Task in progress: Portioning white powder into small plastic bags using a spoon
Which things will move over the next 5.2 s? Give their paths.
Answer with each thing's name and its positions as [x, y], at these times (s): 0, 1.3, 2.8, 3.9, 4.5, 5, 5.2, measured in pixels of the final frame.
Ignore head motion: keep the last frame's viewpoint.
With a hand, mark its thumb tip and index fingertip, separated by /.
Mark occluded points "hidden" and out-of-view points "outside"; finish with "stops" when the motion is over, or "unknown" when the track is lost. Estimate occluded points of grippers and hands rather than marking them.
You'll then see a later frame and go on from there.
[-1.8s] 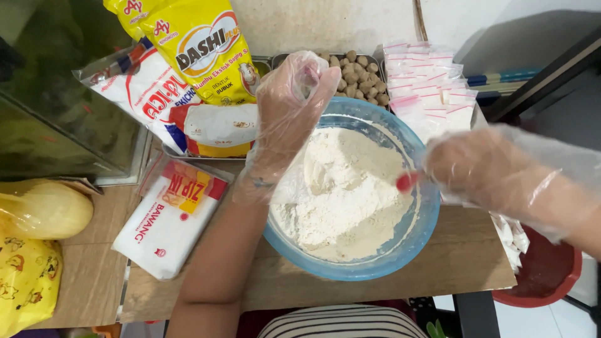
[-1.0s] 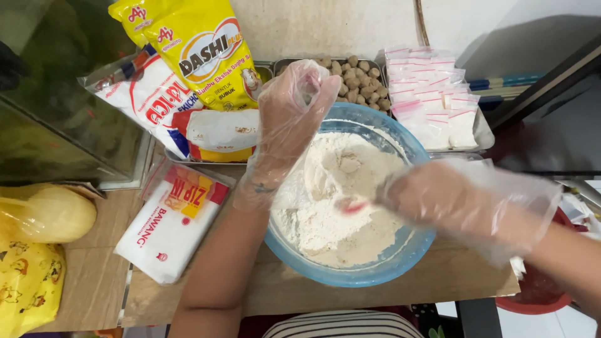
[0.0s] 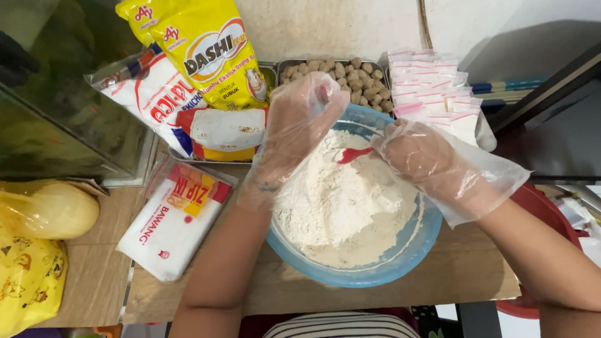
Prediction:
small red plastic spoon: [360, 153] [370, 140] [364, 105] [373, 143] [376, 100] [348, 108] [337, 108]
small clear zip bag: [321, 94] [323, 113] [330, 111] [325, 101] [330, 113] stops
left hand: [351, 96]/[328, 101] [343, 124]/[326, 119] [350, 118]/[335, 116] [351, 109]/[334, 104] [351, 121]/[331, 117] [357, 121]/[327, 119] [356, 117]/[336, 114]
right hand: [400, 122]/[401, 128] [381, 135]/[379, 138] [392, 84]/[393, 98] [382, 136]/[384, 139] [385, 87]/[390, 99] [351, 98]/[359, 112] [362, 102]/[363, 128]

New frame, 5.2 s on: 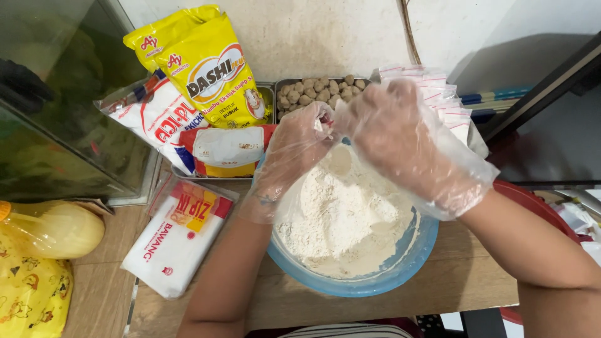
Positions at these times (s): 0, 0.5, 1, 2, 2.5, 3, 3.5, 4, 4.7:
small red plastic spoon: [331, 122] [358, 115] [354, 151] [357, 116] [327, 127] [373, 148] [371, 156] [367, 113] [339, 126]
left hand: [348, 129]/[330, 128] [348, 133]/[334, 140] [345, 125]/[334, 125] [346, 139]/[326, 138] [349, 133]/[332, 132] [341, 128]/[326, 127] [342, 133]/[325, 133] [343, 142]/[329, 141] [344, 134]/[329, 132]
right hand: [354, 116]/[356, 140] [389, 96]/[396, 108] [382, 141]/[382, 147] [369, 105]/[375, 116] [393, 121]/[356, 113] [409, 138]/[402, 144] [381, 151]/[380, 152] [378, 104]/[385, 110] [382, 110]/[371, 104]

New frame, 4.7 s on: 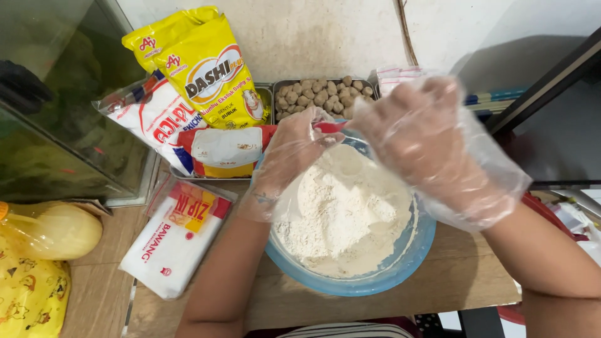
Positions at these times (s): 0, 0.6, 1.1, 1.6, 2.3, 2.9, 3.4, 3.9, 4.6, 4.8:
small red plastic spoon: [338, 127] [355, 158] [372, 152] [351, 116] [348, 118] [352, 165] [376, 140] [341, 129] [383, 146] [373, 163]
left hand: [343, 134]/[328, 133] [342, 135]/[327, 126] [338, 133]/[323, 127] [344, 142]/[326, 141] [345, 134]/[326, 132] [342, 135]/[330, 125] [340, 144]/[331, 134] [351, 149]/[338, 144] [348, 149]/[339, 135] [346, 153]/[341, 135]
right hand: [381, 111]/[370, 105] [362, 147]/[369, 149] [385, 145]/[386, 146] [365, 107]/[368, 113] [383, 99]/[404, 115] [361, 149]/[369, 153] [392, 131]/[394, 133] [352, 115]/[363, 127] [420, 132]/[404, 131] [391, 139]/[381, 135]

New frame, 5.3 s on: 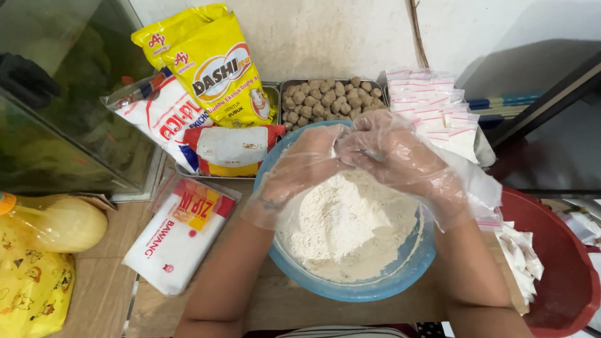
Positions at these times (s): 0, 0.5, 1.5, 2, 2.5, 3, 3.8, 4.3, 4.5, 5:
small clear zip bag: [338, 146] [350, 164] [346, 168] [342, 169] [352, 183] [369, 175] [359, 182] [355, 181] [350, 171] [338, 159]
left hand: [365, 157]/[356, 147] [346, 159]/[360, 134] [342, 153]/[349, 148] [336, 153]/[341, 155] [345, 155]/[358, 150] [322, 139]/[332, 139] [371, 173]/[367, 156] [356, 161]/[352, 161] [337, 150]/[338, 155] [328, 145]/[332, 153]
right hand: [346, 154]/[341, 154] [369, 154]/[357, 149] [367, 153]/[356, 151] [364, 163]/[358, 161] [361, 163]/[354, 156] [375, 158]/[367, 153] [372, 155]/[368, 154] [373, 162]/[363, 157] [375, 156]/[368, 155] [380, 146]/[375, 140]

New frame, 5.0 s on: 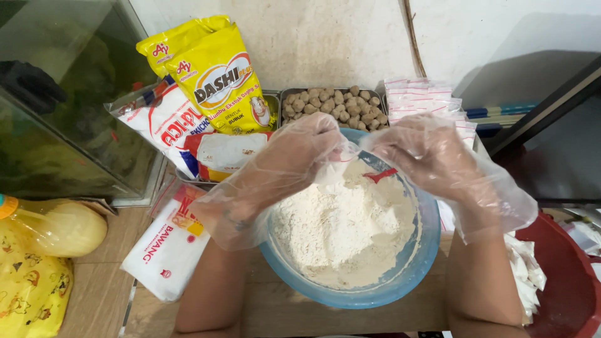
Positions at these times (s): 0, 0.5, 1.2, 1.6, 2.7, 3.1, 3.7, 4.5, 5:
small clear zip bag: [334, 167] [357, 187] [353, 190] [347, 188] [337, 159] [341, 162] [348, 161] stops
left hand: [325, 153]/[329, 161] [343, 156]/[348, 164] [340, 169]/[347, 173] [341, 162]/[347, 169] [325, 146]/[328, 150] [329, 147]/[329, 153] [341, 141]/[344, 143] [344, 148]/[339, 151] [343, 148]/[340, 150]
right hand: [376, 154]/[371, 148] [361, 170]/[362, 166] [366, 174]/[367, 167] [366, 175]/[362, 173] [382, 143]/[390, 143] [353, 162]/[353, 138] [363, 147]/[366, 125] [364, 150]/[362, 131] [362, 148]/[362, 135]

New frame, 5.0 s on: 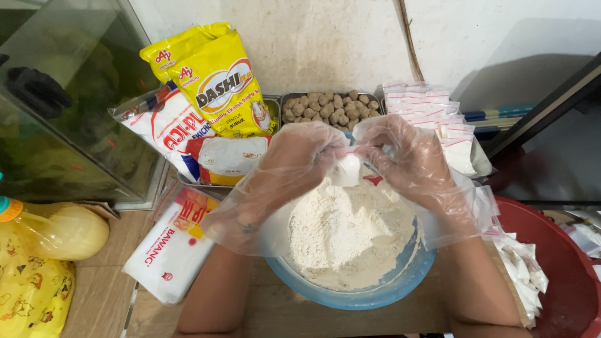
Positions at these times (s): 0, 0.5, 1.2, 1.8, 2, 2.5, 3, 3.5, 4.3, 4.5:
small clear zip bag: [346, 166] [344, 164] [347, 158] [344, 158] [345, 163] [337, 162] [342, 149] [345, 147] [347, 148] [345, 152]
left hand: [342, 150]/[339, 153] [339, 144]/[338, 151] [333, 142]/[330, 154] [328, 135]/[327, 151] [334, 139]/[330, 153] [336, 130]/[332, 144] [345, 129]/[345, 140] [344, 128]/[343, 139] [340, 126]/[340, 142] [337, 130]/[341, 147]
right hand: [361, 150]/[361, 137] [357, 150]/[364, 135] [362, 144]/[378, 135] [362, 145]/[367, 148] [358, 144]/[361, 151] [355, 153]/[360, 164] [354, 143]/[349, 148] [357, 145]/[373, 168] [346, 151]/[372, 173] [348, 151]/[360, 166]

